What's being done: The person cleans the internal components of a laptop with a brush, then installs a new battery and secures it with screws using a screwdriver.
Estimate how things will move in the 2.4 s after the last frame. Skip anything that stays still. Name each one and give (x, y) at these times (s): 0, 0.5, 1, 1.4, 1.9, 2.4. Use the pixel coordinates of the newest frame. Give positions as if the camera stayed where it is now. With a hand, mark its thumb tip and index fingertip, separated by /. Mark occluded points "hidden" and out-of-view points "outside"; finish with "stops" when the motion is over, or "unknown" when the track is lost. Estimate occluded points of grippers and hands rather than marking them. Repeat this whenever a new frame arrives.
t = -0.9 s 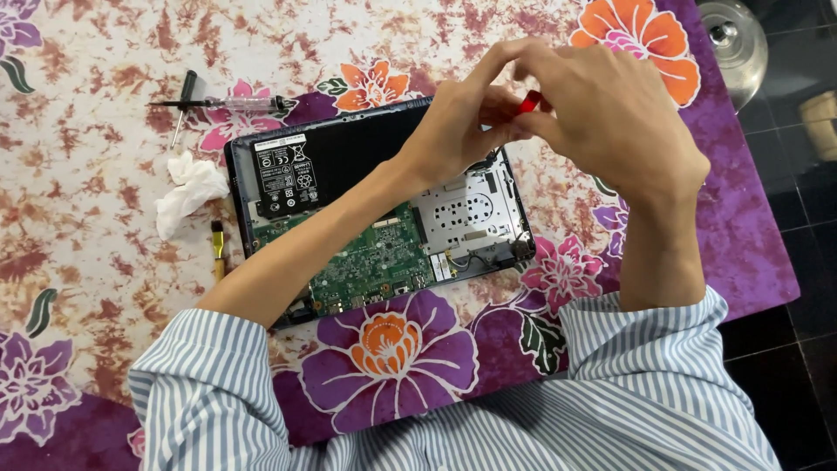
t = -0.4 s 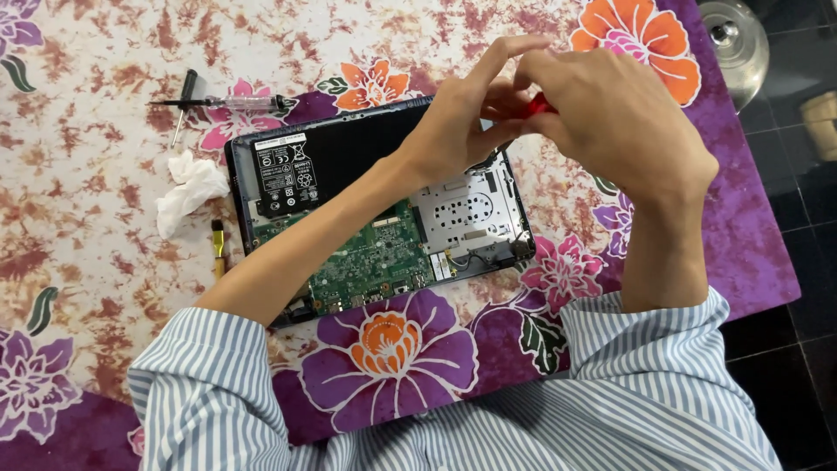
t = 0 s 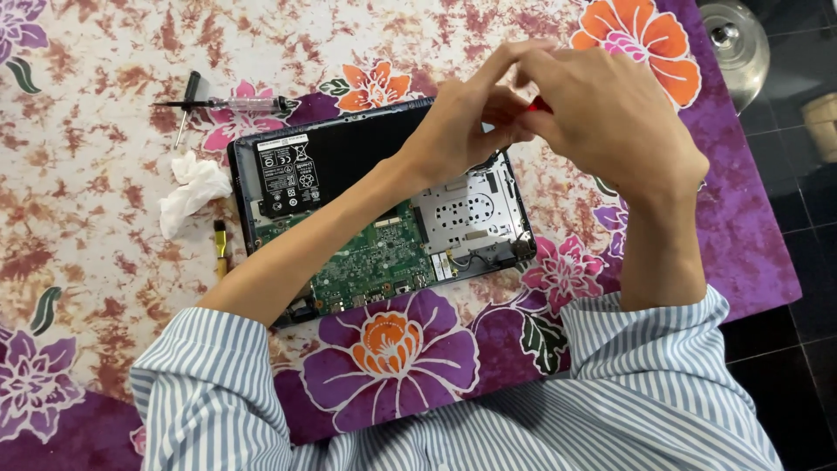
red-handled screwdriver: (536, 106) (531, 109) (521, 114) (534, 108) (532, 106) (528, 111)
left hand: (534, 129)/(544, 47) (527, 131)/(543, 44) (542, 146)/(554, 49) (545, 141)/(550, 57) (541, 139)/(543, 67) (536, 140)/(541, 77)
right hand: (523, 113)/(540, 91) (546, 102)/(558, 113) (517, 107)/(537, 118) (523, 106)/(566, 127) (523, 109)/(568, 123) (512, 124)/(532, 101)

